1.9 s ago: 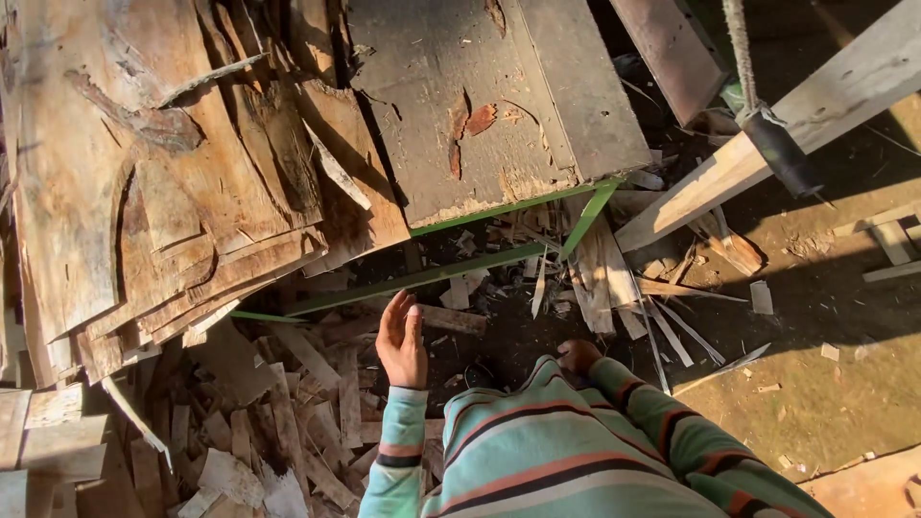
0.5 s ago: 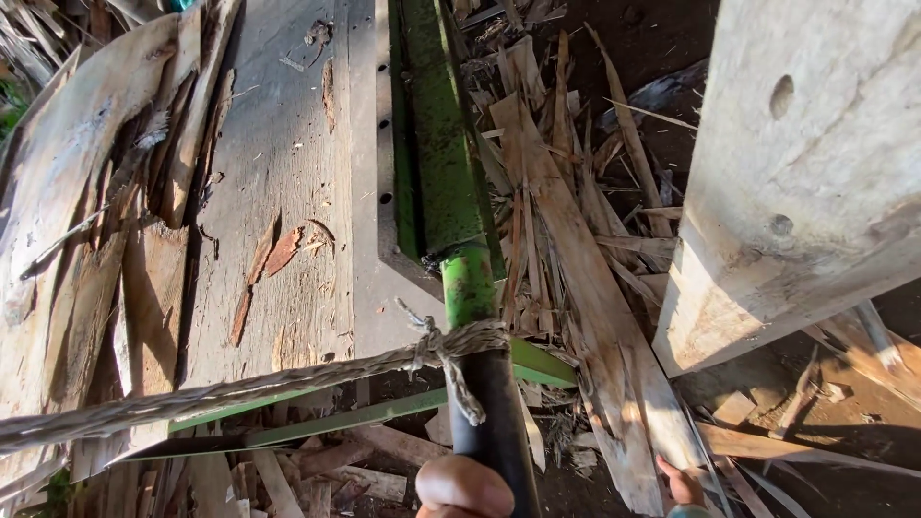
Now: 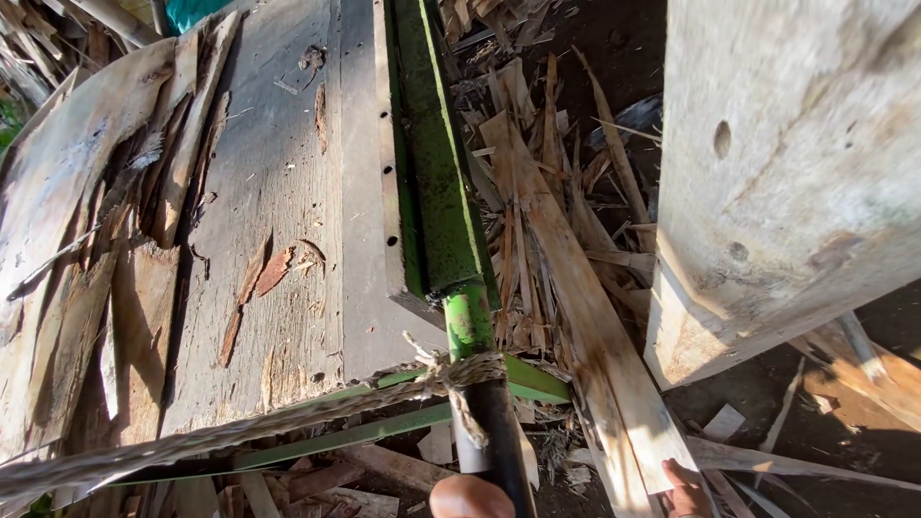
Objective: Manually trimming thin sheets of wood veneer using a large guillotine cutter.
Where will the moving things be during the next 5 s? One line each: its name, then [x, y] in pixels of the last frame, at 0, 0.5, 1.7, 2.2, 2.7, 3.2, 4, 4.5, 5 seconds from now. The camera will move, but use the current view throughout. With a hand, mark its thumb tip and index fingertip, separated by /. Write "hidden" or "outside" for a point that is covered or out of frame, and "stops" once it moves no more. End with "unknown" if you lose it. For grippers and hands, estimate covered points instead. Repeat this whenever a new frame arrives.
long narrow veneer strip: [576, 309] [633, 400] outside [437, 153] [501, 167] [508, 164] [508, 180] stops
right hand: [665, 458]/[671, 463] outside [278, 348]/[220, 228] [668, 297]/[706, 204] outside outside outside outside outside

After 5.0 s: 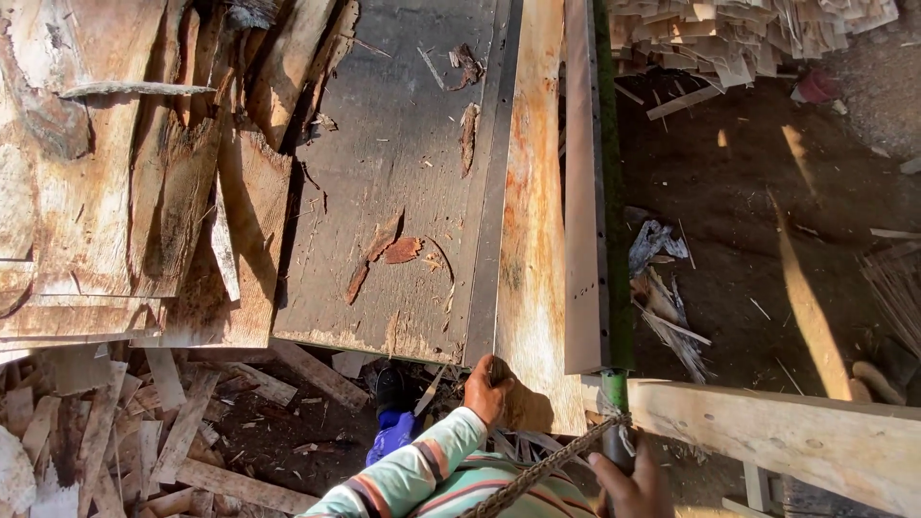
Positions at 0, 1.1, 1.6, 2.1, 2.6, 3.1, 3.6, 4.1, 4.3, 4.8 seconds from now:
green guillotine blade arm with handle: [594, 194] [598, 195] [604, 187] [600, 179] [606, 192] [616, 195] [642, 208] [650, 199] [645, 200] [624, 191]
long narrow veneer strip: [532, 223] [537, 199] [537, 192] [519, 209] [421, 230] [515, 213] [512, 230] [561, 246] [546, 232] [525, 237]
left hand: [511, 378]/[495, 352] [514, 346]/[497, 321] [511, 344]/[495, 319] [484, 393]/[468, 371] [408, 430]/[395, 411] [450, 428]/[447, 393] [456, 431]/[444, 400] [502, 440]/[503, 398] [484, 428]/[477, 397] [470, 448]/[458, 418]
right hand: [596, 453]/[610, 439] [585, 443]/[610, 438] [589, 443]/[612, 429] [611, 455]/[631, 422] [601, 446]/[631, 415] [597, 453]/[615, 412] [606, 448]/[626, 430] [624, 444]/[642, 424] [620, 447]/[637, 424] [615, 455]/[636, 428]

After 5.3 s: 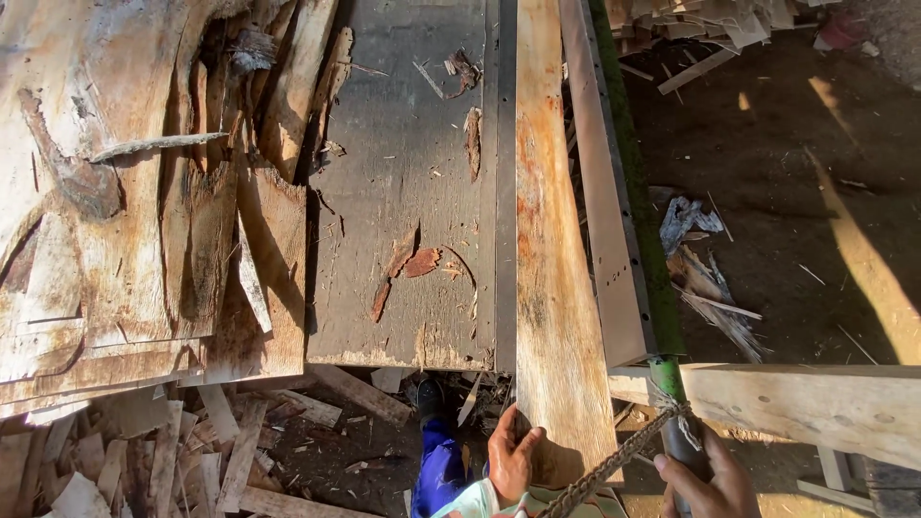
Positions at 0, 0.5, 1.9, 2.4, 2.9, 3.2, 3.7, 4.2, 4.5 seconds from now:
green guillotine blade arm with handle: [616, 187] [622, 191] hidden hidden [616, 188] [611, 177] [604, 180] [595, 198] [601, 189]
long narrow veneer strip: [551, 237] [550, 251] [556, 232] [550, 234] [555, 213] [551, 173] [547, 172] [547, 183] [541, 182]
left hand: [539, 431]/[520, 407] [540, 455]/[524, 429] [546, 440]/[531, 417] [546, 445]/[530, 420] [547, 385]/[532, 360] [545, 334]/[530, 309] [534, 316]/[521, 287] [536, 318]/[523, 288] [527, 319]/[518, 286]

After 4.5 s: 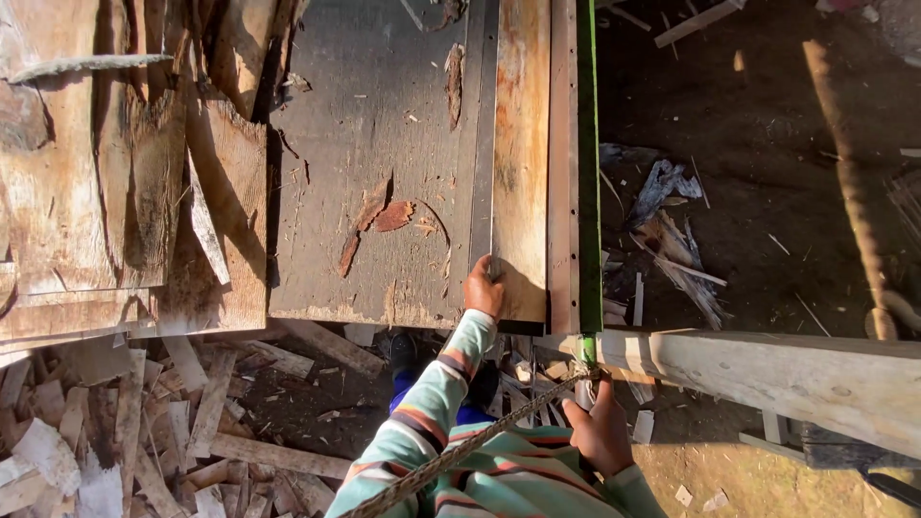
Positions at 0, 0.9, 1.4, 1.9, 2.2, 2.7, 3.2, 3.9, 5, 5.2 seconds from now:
green guillotine blade arm with handle: [574, 158] [588, 182] hidden hidden hidden hidden hidden hidden hidden hidden
long narrow veneer strip: [521, 151] [493, 144] [251, 186] outside outside stops
flat tapered bark piece: [20, 118] [20, 118] [20, 118] [20, 118] [20, 118] [20, 118] [20, 118] [80, 74] [92, 83] [76, 64]
thin gray bark stick: [89, 63] [89, 63] [89, 63] [89, 63] [89, 63] [89, 63] [89, 63] [96, 26] [61, 126] [179, 131]
left hand: [495, 286]/[488, 254] [431, 402]/[427, 367] outside outside [212, 426]/[215, 397] [185, 362]/[176, 340] [115, 145]/[68, 127] [136, 101]/[97, 95] [110, 171]/[116, 171] [128, 173]/[128, 154]
right hand: [568, 399]/[591, 370] [577, 427]/[600, 397] [467, 387]/[478, 364] [413, 440]/[423, 411] [415, 450]/[425, 423] [360, 381]/[363, 355] [224, 168]/[229, 130] [202, 53]/[205, 52] [216, 170]/[228, 164] [281, 180]/[294, 181]

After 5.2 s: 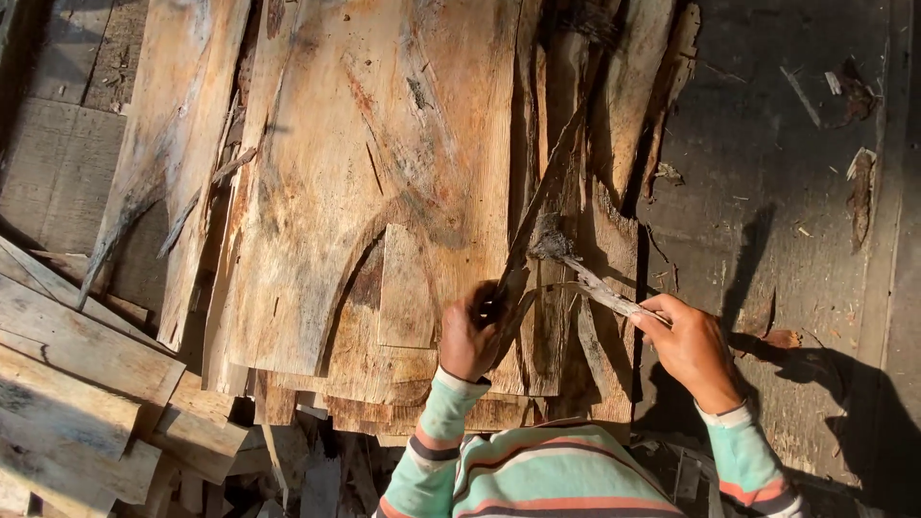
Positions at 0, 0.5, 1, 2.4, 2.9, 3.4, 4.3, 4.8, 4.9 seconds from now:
large forked veneer sheet: [396, 129] [396, 129] [396, 129] [296, 179] [285, 154] [287, 162] [505, 230] [596, 286] [602, 295]
flat tapered bark piece: [532, 223] [687, 310] hidden hidden hidden hidden hidden hidden hidden
thin gray bark stick: [607, 295] [778, 334] hidden hidden hidden hidden hidden hidden hidden
small pale veneer sliver: [596, 353] [596, 353] [538, 318] hidden hidden hidden hidden hidden hidden
left hand: [501, 309]/[501, 286] [685, 374]/[691, 338] [591, 369]/[589, 356] [281, 375]/[280, 368] [225, 392]/[251, 365] [271, 346]/[285, 342] [423, 401]/[426, 390] [418, 446]/[414, 426] [419, 461]/[417, 440]
right hand: [635, 319]/[637, 314] [704, 342]/[696, 333] unknown

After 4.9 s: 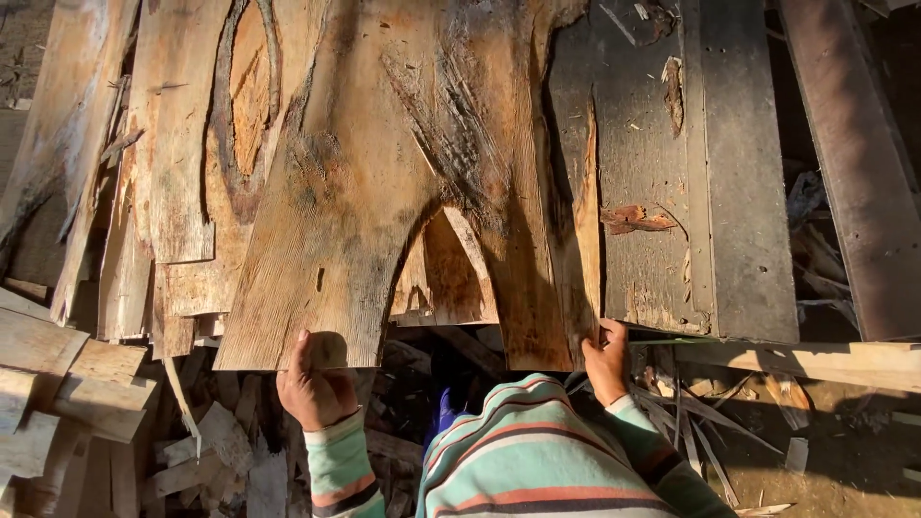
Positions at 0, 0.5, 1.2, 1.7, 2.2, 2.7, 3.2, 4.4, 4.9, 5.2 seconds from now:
large forked veneer sheet: [427, 144] [480, 166] [476, 180] [508, 177] [579, 273] [579, 263] [583, 220] [676, 260] [706, 246] [618, 220]
left hand: [311, 348]/[309, 330] [352, 375]/[364, 369] [332, 379]/[357, 370] [398, 371]/[391, 359] [459, 431]/[450, 419] [447, 416]/[435, 423] [464, 400]/[454, 401] [515, 427]/[501, 407] [512, 446]/[501, 429] [436, 362]/[427, 342]
right hand: [581, 337]/[602, 319] [656, 346]/[647, 329] [658, 370]/[656, 364] [678, 379]/[674, 369] [764, 467]/[752, 462] [737, 447]/[724, 433] [742, 442]/[721, 424] outside [813, 517]/[801, 484] [700, 497]/[701, 482]

